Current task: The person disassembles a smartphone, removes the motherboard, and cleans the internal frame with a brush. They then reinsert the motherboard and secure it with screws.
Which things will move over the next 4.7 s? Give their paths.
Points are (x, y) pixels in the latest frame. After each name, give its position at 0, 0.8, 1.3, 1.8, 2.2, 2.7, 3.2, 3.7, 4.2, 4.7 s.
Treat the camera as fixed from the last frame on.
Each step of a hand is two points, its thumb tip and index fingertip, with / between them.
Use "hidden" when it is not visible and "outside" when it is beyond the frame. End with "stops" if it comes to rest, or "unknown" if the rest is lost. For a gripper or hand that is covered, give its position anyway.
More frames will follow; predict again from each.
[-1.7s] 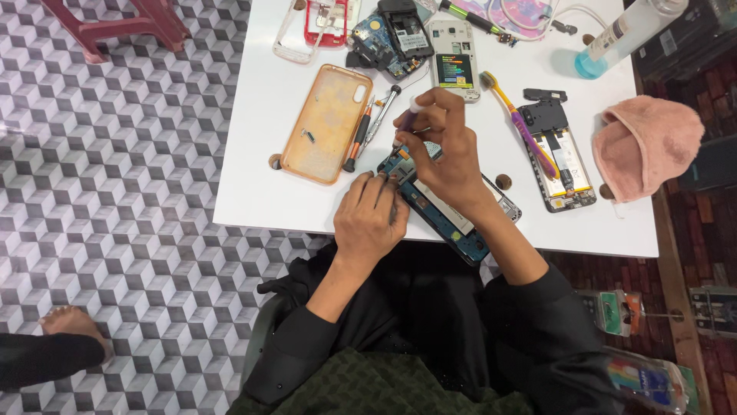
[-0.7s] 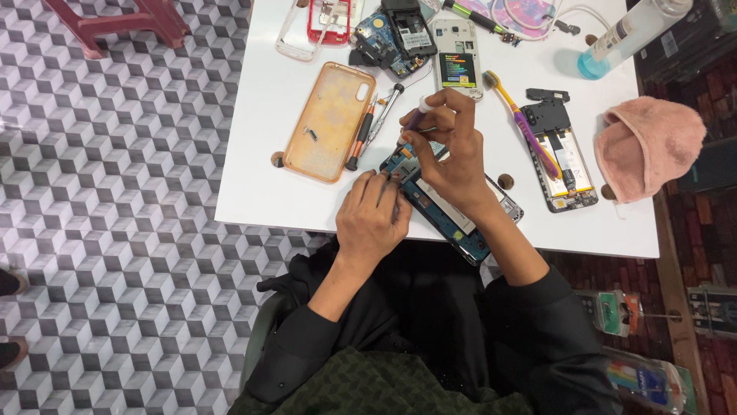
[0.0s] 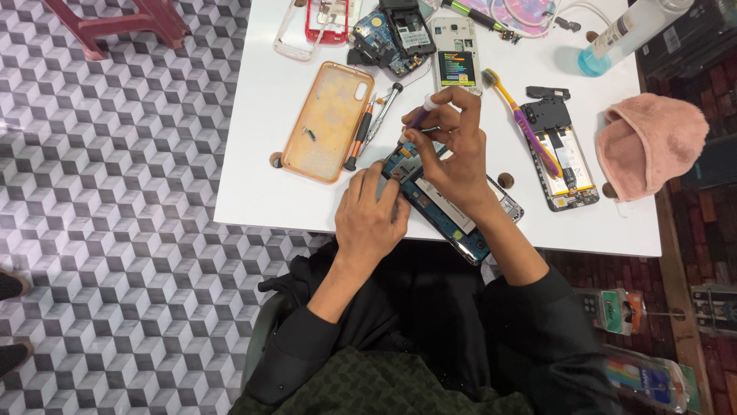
purple screwdriver with white cap: (417, 120) (403, 125) (401, 122) (402, 126) (407, 125) (359, 105) (326, 85) (332, 85) (539, 166) (546, 252)
opened teal smartphone with white battery: (450, 202) (446, 200) (447, 199) (447, 200) (446, 200) (453, 190) (456, 184) (457, 185) (448, 187) (439, 186)
left hand: (398, 195)/(393, 180) (392, 194)/(391, 177) (393, 193)/(391, 178) (392, 194)/(390, 179) (393, 192)/(391, 177) (396, 191)/(393, 176) (407, 192)/(394, 179) (407, 191)/(395, 177) (392, 188)/(386, 161) (455, 257)/(439, 210)
right hand: (410, 131)/(436, 99) (387, 138)/(416, 97) (380, 136)/(414, 92) (388, 142)/(417, 109) (387, 135)/(429, 102) (353, 116)/(383, 78) (321, 95)/(339, 57) (328, 90)/(351, 54) (525, 171)/(598, 155) (538, 252)/(600, 268)

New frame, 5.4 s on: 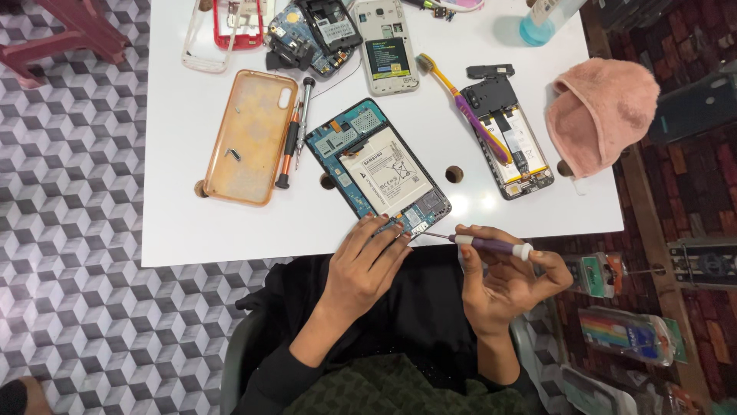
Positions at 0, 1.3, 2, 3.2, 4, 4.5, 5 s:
purple screwdriver with white cap: (478, 242) (473, 247) (437, 222) (444, 226) (452, 215) (454, 219) (436, 156)
left hand: (407, 248)/(403, 236) (411, 249)/(408, 236) (408, 247)/(405, 234) (406, 248)/(405, 236) (405, 243)/(403, 233) (405, 245)/(402, 234) (404, 245)/(418, 223)
right hand: (468, 243)/(522, 250) (463, 245)/(511, 258) (436, 239)/(460, 220) (418, 217)/(465, 218) (445, 227)/(479, 207) (428, 220)/(487, 218) (418, 171)/(485, 131)

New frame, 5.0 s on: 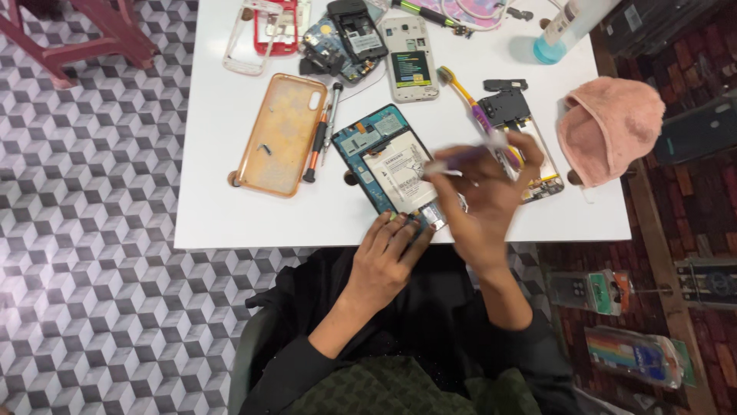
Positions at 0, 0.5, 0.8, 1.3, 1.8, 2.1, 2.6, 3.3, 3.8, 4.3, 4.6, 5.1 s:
purple screwdriver with white cap: (451, 160) (301, 75) (298, 93) (290, 105) (308, 87) (341, 86) (449, 133) (489, 210) stops
opened teal smartphone with white battery: (398, 173) (412, 171) (419, 170) (422, 170) (413, 171) (401, 174) (397, 175) (390, 180) stops
left hand: (414, 248)/(429, 227) (421, 244)/(424, 239) (431, 247)/(428, 243) (435, 249)/(430, 246) (427, 245)/(435, 235) (433, 245)/(433, 233) (410, 251)/(416, 227) (417, 245)/(425, 214) stops
right hand: (434, 174)/(500, 138) (296, 83)/(317, 37) (297, 107)/(312, 58) (287, 120)/(301, 70) (302, 102)/(328, 44) (334, 104)/(371, 47) (434, 144)/(490, 111) (477, 216)/(531, 193) stops

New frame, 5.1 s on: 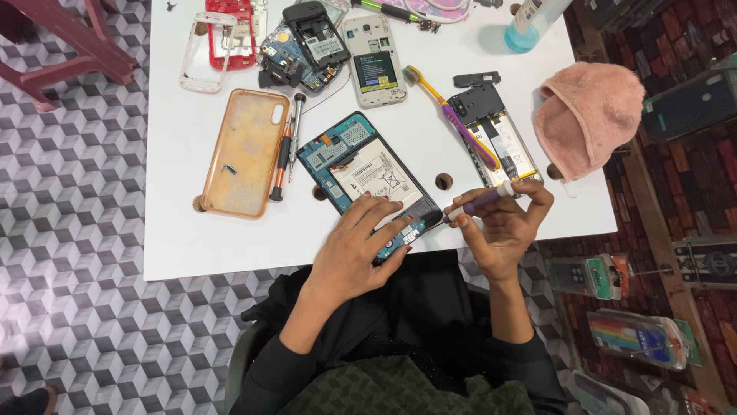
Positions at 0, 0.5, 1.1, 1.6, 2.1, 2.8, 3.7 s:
purple screwdriver with white cap: (470, 207) (470, 206) (468, 209) (444, 215) (446, 211) (443, 217) (541, 185)
left hand: (405, 247)/(407, 221) (405, 248)/(407, 222) (406, 247)/(408, 226) (407, 249)/(407, 224) (407, 250)/(406, 224) (408, 249)/(407, 223) (399, 232)/(399, 211)
right hand: (460, 215)/(512, 187) (460, 214)/(511, 188) (456, 216)/(508, 188) (428, 227)/(470, 196) (436, 222)/(467, 197) (425, 228)/(463, 208) (520, 187)/(601, 183)

